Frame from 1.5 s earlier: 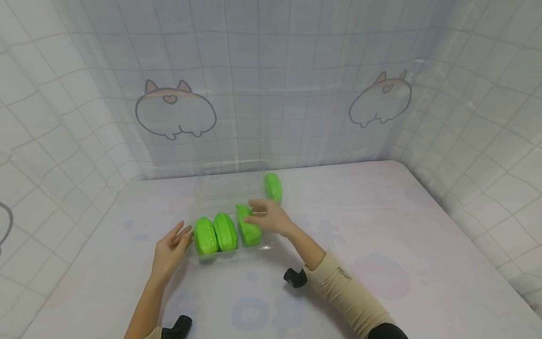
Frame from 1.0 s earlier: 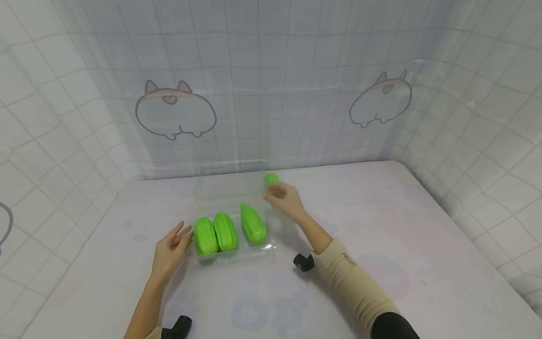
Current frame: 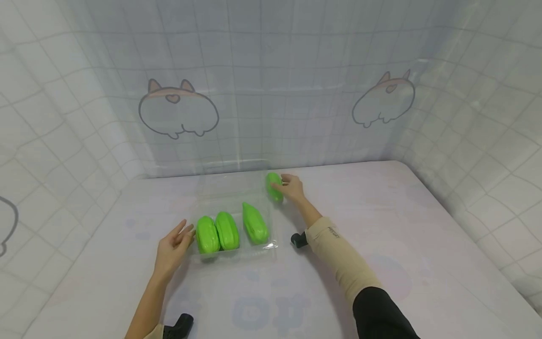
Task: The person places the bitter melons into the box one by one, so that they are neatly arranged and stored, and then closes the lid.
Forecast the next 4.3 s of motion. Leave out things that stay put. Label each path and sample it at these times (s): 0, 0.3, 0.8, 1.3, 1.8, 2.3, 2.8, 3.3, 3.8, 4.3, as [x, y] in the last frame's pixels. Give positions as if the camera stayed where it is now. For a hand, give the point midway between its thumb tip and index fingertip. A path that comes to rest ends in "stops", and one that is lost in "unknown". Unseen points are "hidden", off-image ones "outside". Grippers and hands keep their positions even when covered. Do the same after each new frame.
green bitter melon: [274, 186] [275, 187] [279, 188] [280, 187] [274, 191] [259, 202] [245, 212] [240, 222] stops
right hand: [269, 180] [269, 183] [274, 183] [275, 182] [270, 186] [254, 196] [238, 206] [233, 214] [231, 218] [251, 187]

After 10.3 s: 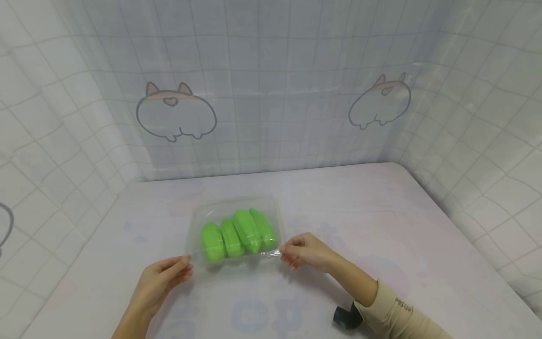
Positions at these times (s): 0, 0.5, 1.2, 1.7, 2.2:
green bitter melon: [247, 231] [254, 226] [254, 225] [255, 222] [254, 221]
clear plastic box with hinged lid: [235, 233] [243, 227] stops
left hand: [179, 262] [187, 255] [187, 253] stops
right hand: [273, 256] [279, 249] [280, 249] [281, 244] [280, 243]

